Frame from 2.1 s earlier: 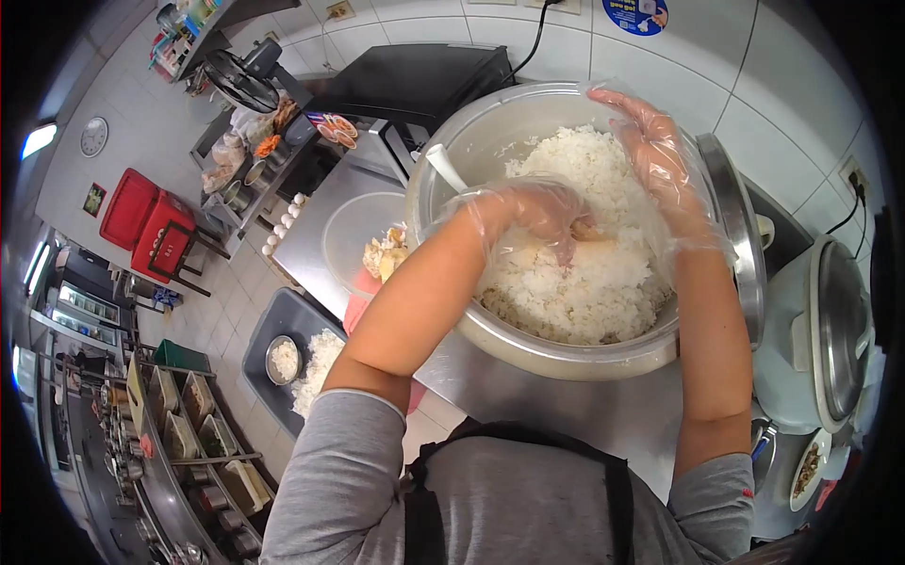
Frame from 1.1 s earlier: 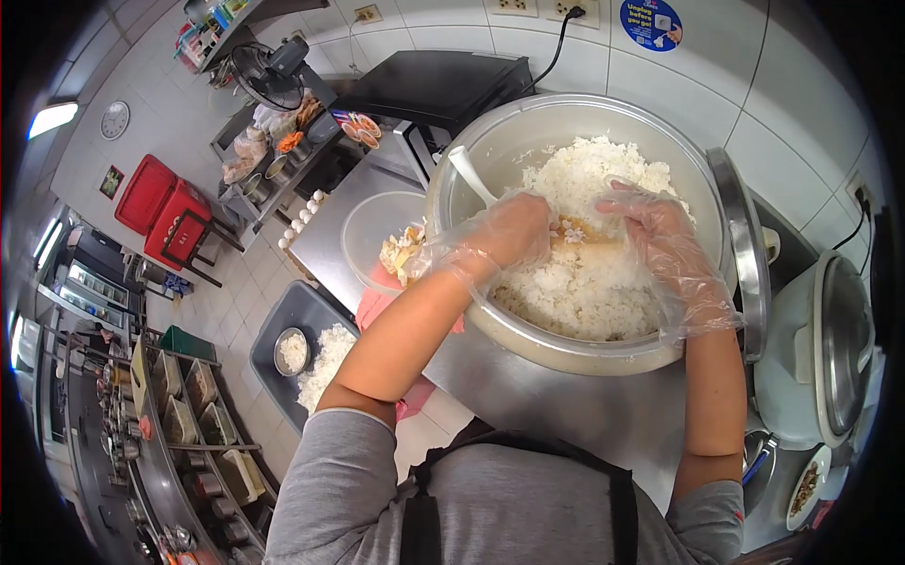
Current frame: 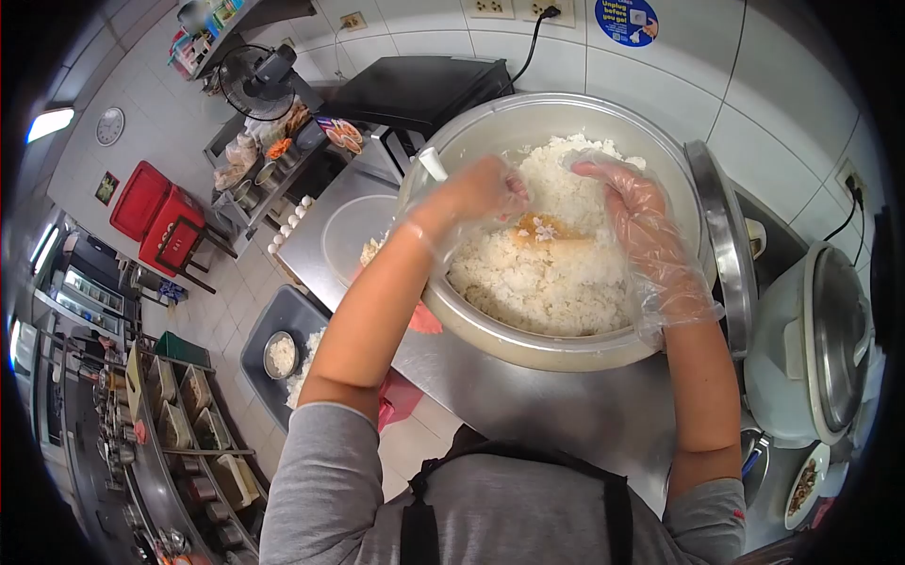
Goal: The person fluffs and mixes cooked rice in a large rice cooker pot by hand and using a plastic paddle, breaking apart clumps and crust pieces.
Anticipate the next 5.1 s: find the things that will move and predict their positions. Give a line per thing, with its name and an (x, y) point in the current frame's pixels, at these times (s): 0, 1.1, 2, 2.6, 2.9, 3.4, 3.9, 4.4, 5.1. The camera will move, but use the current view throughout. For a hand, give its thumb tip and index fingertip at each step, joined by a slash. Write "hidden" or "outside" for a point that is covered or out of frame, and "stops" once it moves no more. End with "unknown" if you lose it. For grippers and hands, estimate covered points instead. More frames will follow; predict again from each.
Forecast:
golden rice crust piece: (539, 229) (539, 229) (539, 229) (539, 229) (539, 229) (539, 229) (539, 229) (519, 182) hidden
left hand: (519, 209)/(517, 206) (521, 204)/(522, 203) (518, 141)/(523, 137) (534, 176)/(532, 171) (539, 169)/(541, 161) (547, 203)/(543, 190) (552, 195)/(550, 189) (528, 156)/(527, 148) (548, 173)/(543, 167)
right hand: (608, 196)/(578, 170) (591, 206)/(593, 205) (543, 229)/(540, 205) (559, 174)/(556, 165) (557, 148)/(557, 137) (556, 140)/(551, 127) (551, 152)/(551, 149) (527, 213)/(541, 182) (564, 185)/(571, 172)

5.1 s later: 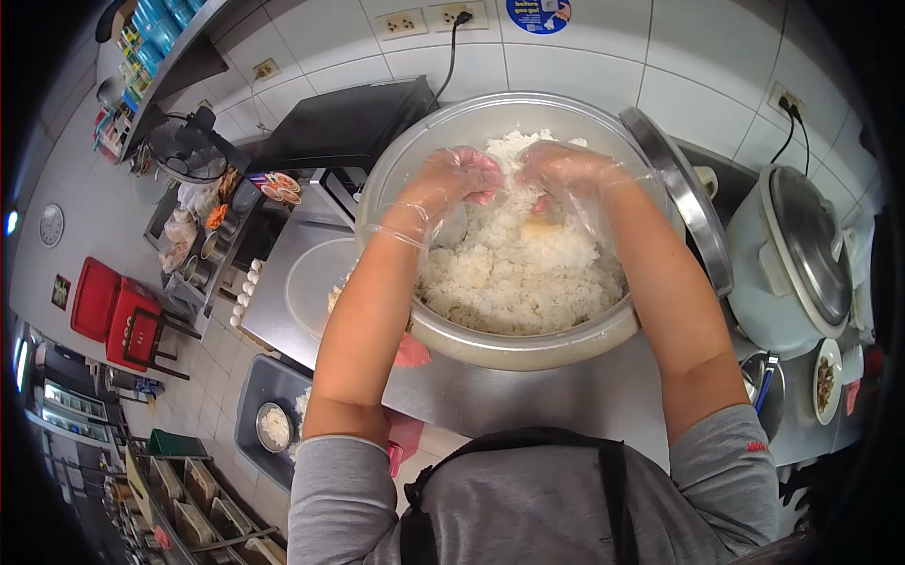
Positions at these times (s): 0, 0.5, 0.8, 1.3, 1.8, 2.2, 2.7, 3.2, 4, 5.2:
golden rice crust piece: hidden hidden hidden hidden hidden hidden hidden (410, 158) (330, 203) hidden
left hand: (501, 176)/(494, 171) (519, 189)/(497, 181) (505, 185)/(494, 180) (482, 156)/(487, 149) (439, 112)/(444, 109) (441, 110)/(446, 107) (442, 110)/(448, 111) (412, 129)/(416, 124) (333, 201)/(335, 181) (497, 184)/(493, 165)
right hand: (520, 184)/(520, 169) (521, 177)/(510, 176) (525, 183)/(511, 178) (514, 125)/(492, 109) (469, 164)/(445, 105) (492, 167)/(445, 116) (498, 163)/(448, 111) (507, 152)/(473, 114) (502, 141)/(485, 123) (541, 128)/(513, 110)

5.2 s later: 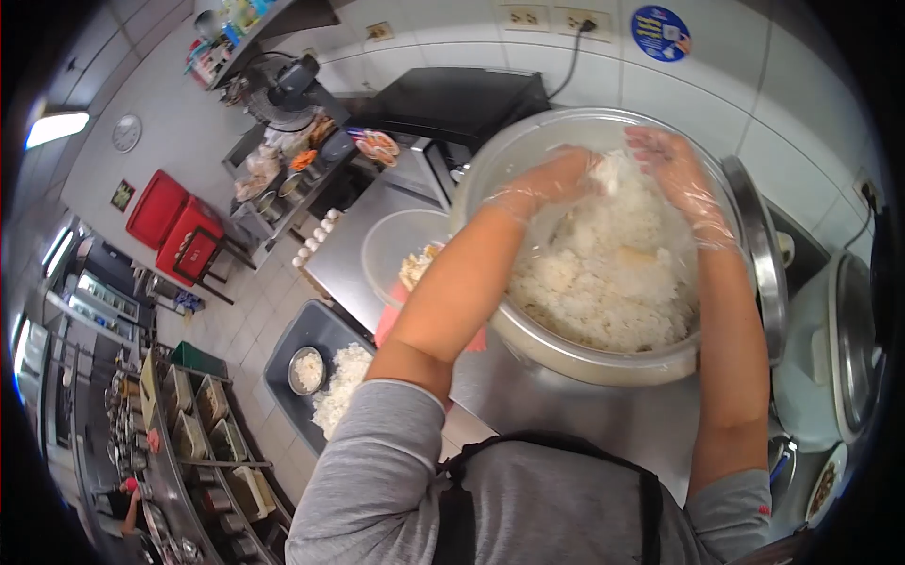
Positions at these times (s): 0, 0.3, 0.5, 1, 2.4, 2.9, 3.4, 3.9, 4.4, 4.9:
rice clump with browned crust: (611, 174) (574, 158) (595, 153) (609, 167) (601, 159) (613, 144) (632, 136) (624, 129) (621, 131) (618, 139)
left hand: (598, 198)/(598, 178) (575, 139)/(574, 148) (591, 160)/(587, 153) (609, 178)/(613, 168) (601, 162)/(606, 144) (602, 137)/(603, 117) (626, 143)/(617, 152) (604, 145)/(600, 125) (605, 132)/(600, 120) (600, 132)/(598, 109)
right hand: (651, 155)/(628, 131) (630, 145)/(623, 122) (602, 157)/(601, 121) (616, 164)/(618, 145) (627, 157)/(622, 137) (627, 138)/(611, 139) (649, 122)/(629, 116) (637, 121)/(630, 120) (629, 138)/(620, 132) (636, 128)/(605, 122)

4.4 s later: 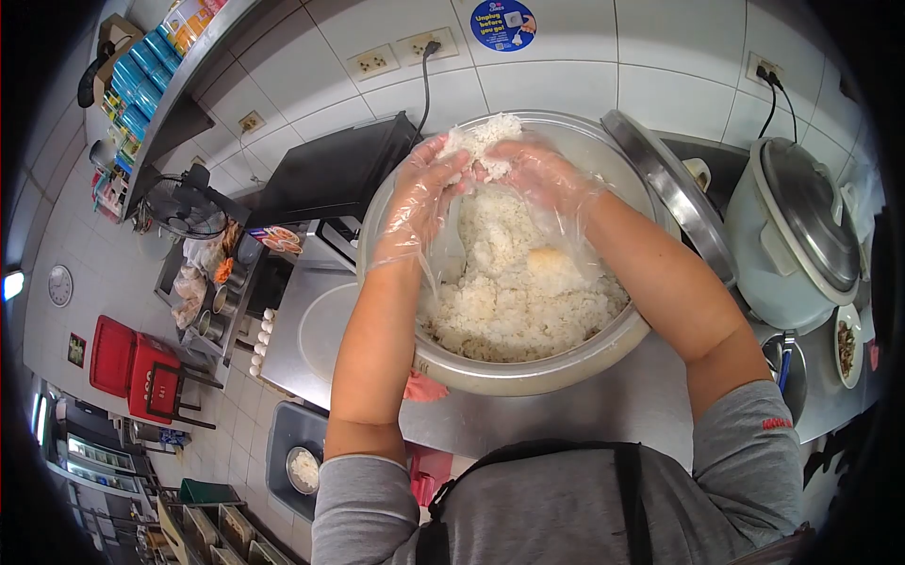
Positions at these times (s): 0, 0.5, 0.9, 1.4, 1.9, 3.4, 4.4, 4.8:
rice clump with browned crust: (481, 144) (482, 153) (484, 146) (474, 162) (480, 154) (342, 205) hidden hidden
left hand: (464, 153)/(458, 142) (462, 154)/(454, 132) (457, 154)/(447, 146) (446, 161)/(440, 154) (482, 160)/(464, 143) (340, 218)/(341, 203) (555, 312)/(566, 273) (565, 255)/(570, 235)
right hand: (490, 148)/(482, 144) (492, 135)/(462, 142) (499, 121)/(464, 131) (483, 138)/(457, 149) (488, 120)/(454, 139) (446, 215)/(469, 100) (524, 126)/(511, 71) (523, 121)/(508, 77)

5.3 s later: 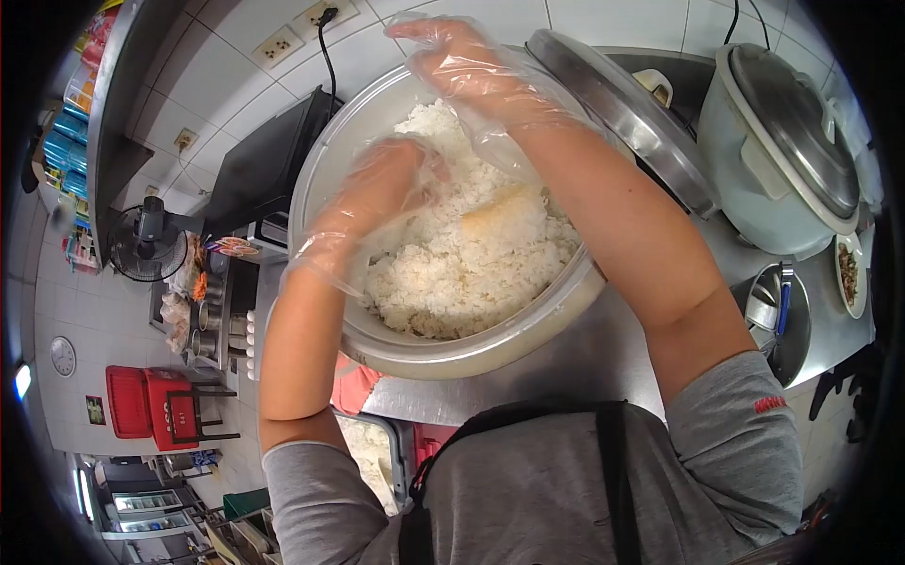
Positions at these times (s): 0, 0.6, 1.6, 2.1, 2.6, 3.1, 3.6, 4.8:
strip of browned rice crust: (495, 215) (511, 221) (509, 223) (518, 210) (489, 217) (502, 211) (510, 208) hidden
left hand: (441, 189)/(445, 176) (519, 229)/(504, 203) (508, 202)/(511, 181) (507, 224)/(509, 201) (487, 189)/(484, 181) (480, 230)/(484, 215) (521, 189)/(516, 175) (361, 251)/(372, 226)
right hand: (417, 66)/(392, 38) (416, 66)/(392, 44) (417, 71)/(391, 53) (420, 79)/(389, 64) (411, 80)/(396, 81) (406, 81)/(389, 73) (406, 73)/(390, 66) (398, 52)/(380, 27)

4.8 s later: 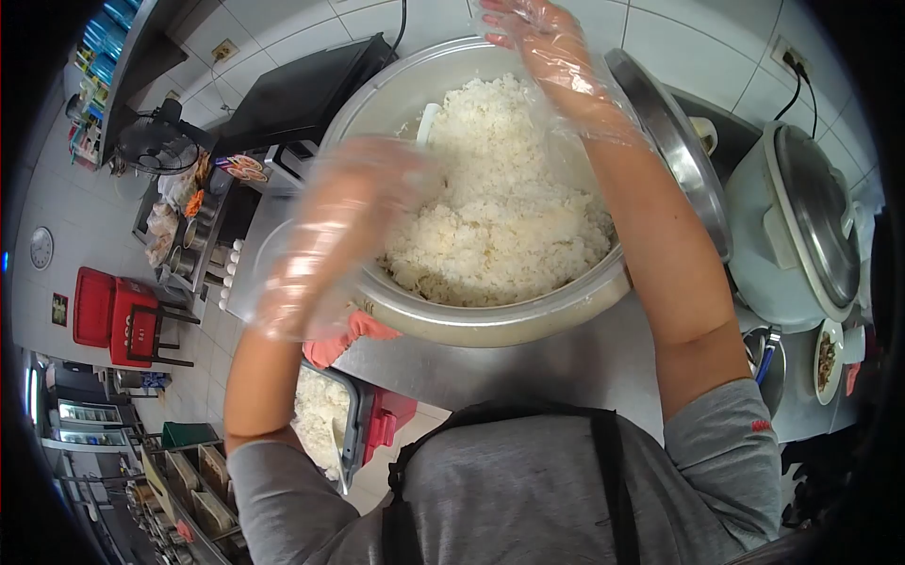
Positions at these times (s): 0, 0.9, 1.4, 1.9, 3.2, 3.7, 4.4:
white plastic rice paddle: (426, 134) (426, 134) (426, 134) (426, 134) (392, 157) (435, 143) (424, 158)
mass of cooked white rice: (495, 203) (485, 228) (486, 197) (482, 197) (494, 187) (491, 194) (489, 203)
left hand: (403, 195)/(423, 173) (516, 117)/(520, 109) (486, 260)/(521, 268) (452, 88)/(455, 81) (393, 160)/(394, 155) (419, 148)/(410, 151) (419, 138)/(444, 121)
right hand: (497, 20)/outside (495, 53)/(466, 26) (466, 37)/outside (518, 9)/outside (469, 145)/(455, 142) (501, 86)/(489, 79) (493, 70)/(466, 37)

